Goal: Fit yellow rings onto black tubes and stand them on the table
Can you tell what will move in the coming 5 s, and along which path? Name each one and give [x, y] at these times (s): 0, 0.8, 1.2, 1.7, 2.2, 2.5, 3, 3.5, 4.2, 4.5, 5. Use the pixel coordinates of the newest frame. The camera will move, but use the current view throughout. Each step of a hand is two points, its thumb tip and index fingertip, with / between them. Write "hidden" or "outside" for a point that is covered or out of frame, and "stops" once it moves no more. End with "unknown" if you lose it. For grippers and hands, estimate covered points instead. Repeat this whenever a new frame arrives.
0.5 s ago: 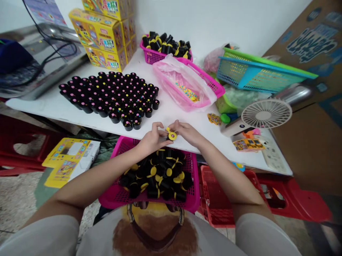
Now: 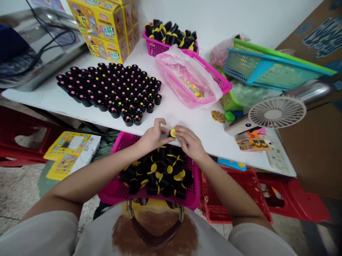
black tube: [158, 100] [158, 100] [158, 98] [169, 115] [172, 133] [171, 131] [171, 133] [170, 133] [173, 131] [172, 131] [175, 132]
left hand: [173, 140]/[166, 127] [160, 149]/[164, 142] [159, 103]/[157, 95] [167, 119]/[167, 114] [174, 138]/[173, 125] [175, 138]/[174, 124] [175, 139]/[174, 122] [175, 138]/[176, 127] [175, 139]/[173, 130] [175, 140]/[173, 119] [183, 139]/[175, 117]
right hand: [178, 138]/[172, 135] [195, 95]/[190, 94] [195, 100]/[190, 97] [196, 90]/[197, 88] [185, 135]/[177, 131] [181, 138]/[173, 130] [183, 139]/[174, 131] [182, 136]/[171, 134] [175, 133]/[179, 128] [171, 130]/[172, 125] [172, 130]/[175, 131]

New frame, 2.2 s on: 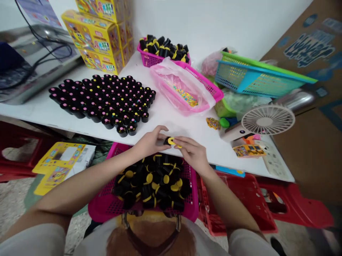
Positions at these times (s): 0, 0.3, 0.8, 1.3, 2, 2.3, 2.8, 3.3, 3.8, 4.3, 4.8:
left hand: [170, 147]/[168, 134] [170, 147]/[169, 132] [171, 148]/[170, 131] [171, 147]/[172, 136] [171, 148]/[168, 139] [171, 148]/[168, 127] [179, 147]/[170, 125] [175, 147]/[172, 126] [173, 144]/[169, 125] [170, 143]/[168, 122] [152, 181]/[159, 164]
right hand: [181, 144]/[172, 140] [177, 147]/[168, 139] [179, 148]/[168, 141] [178, 145]/[167, 143] [171, 142]/[174, 136] [167, 140]/[167, 134] [167, 139]/[171, 139] [170, 138]/[173, 135] [172, 134]/[173, 134] [167, 140]/[166, 134] [195, 99]/[191, 99]

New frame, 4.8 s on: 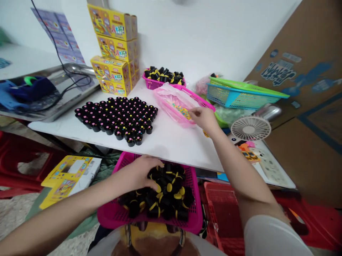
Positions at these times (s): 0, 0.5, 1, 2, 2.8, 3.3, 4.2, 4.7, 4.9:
black tube: [149, 129] [149, 128] [164, 146] [169, 147] stops
yellow ring cap: hidden hidden [190, 107] [172, 147] [169, 145] [171, 149] [171, 146] stops
left hand: [157, 185]/[163, 169] [148, 130]/[152, 126] [163, 151]/[166, 146] [171, 153]/[171, 139] [170, 152]/[171, 138] [171, 153]/[170, 137] [171, 154]/[169, 136] [173, 154]/[169, 135] [174, 152]/[170, 135]
right hand: [190, 113]/[188, 114] [181, 117]/[184, 115] [189, 107]/[187, 108] [180, 153]/[170, 152] [175, 154]/[166, 144] [174, 153]/[165, 145] [171, 148]/[171, 140] [169, 146]/[169, 141] [168, 147]/[168, 147]

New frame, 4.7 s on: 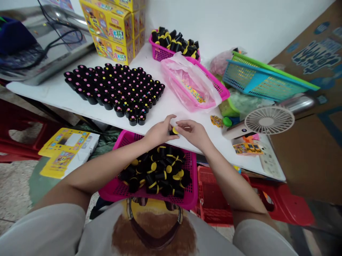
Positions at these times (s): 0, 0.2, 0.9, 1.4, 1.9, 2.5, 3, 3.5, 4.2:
black tube: [142, 119] [142, 119] [142, 119] [136, 120] [160, 129] [169, 134] stops
yellow ring cap: hidden hidden hidden hidden [194, 106] [172, 133] stops
left hand: [177, 138]/[175, 118] [178, 137]/[176, 119] [161, 166]/[166, 149] [141, 123]/[139, 115] [161, 132]/[159, 125] [173, 139]/[173, 133] [173, 139]/[174, 127] [173, 139]/[174, 133] [174, 139]/[175, 132]
right hand: [174, 130]/[174, 125] [173, 131]/[172, 131] [197, 102]/[191, 101] [198, 104]/[196, 103] [195, 106]/[194, 105] [179, 140]/[171, 135] [181, 137]/[172, 134] [178, 140]/[171, 135] [180, 140]/[175, 134]

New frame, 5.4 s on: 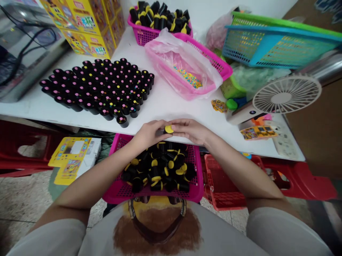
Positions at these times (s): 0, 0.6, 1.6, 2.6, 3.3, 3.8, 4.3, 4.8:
pink basket with plastic bag of small parts: [188, 67] [188, 67] [206, 74] [195, 76] stops
black tube: [122, 121] [122, 121] [122, 121] [121, 122] [166, 128] [165, 130] [168, 127] [167, 127]
yellow ring cap: hidden hidden hidden [191, 90] [169, 128] [167, 130] [170, 127] [171, 126]
left hand: [171, 135]/[169, 126] [167, 141]/[169, 128] [150, 146]/[157, 144] [124, 126]/[121, 121] [170, 135]/[165, 115] stops
right hand: [169, 128]/[168, 123] [170, 127]/[169, 123] [194, 112]/[188, 108] [196, 89]/[192, 89] [170, 123]/[166, 124] [164, 123]/[165, 124] [161, 138]/[166, 121] [169, 124]/[169, 116]

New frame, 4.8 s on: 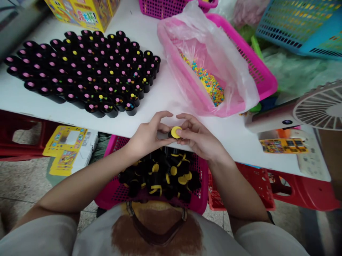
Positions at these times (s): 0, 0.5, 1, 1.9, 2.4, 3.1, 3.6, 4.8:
black tube: hidden hidden hidden [163, 134] [173, 135] stops
yellow ring cap: hidden hidden hidden hidden [186, 138] [176, 134] stops
left hand: [173, 141]/[171, 117] [173, 140]/[172, 117] [149, 171]/[161, 153] [164, 137]/[164, 129] [176, 143]/[175, 120] [177, 142]/[175, 119] [175, 141]/[174, 118] [175, 142]/[173, 117]
right hand: [175, 132]/[176, 119] [172, 132]/[171, 130] [213, 104]/[207, 104] [206, 102]/[200, 99] [190, 137]/[186, 132] [175, 131]/[174, 128] [170, 135]/[176, 134] [172, 132]/[171, 129]

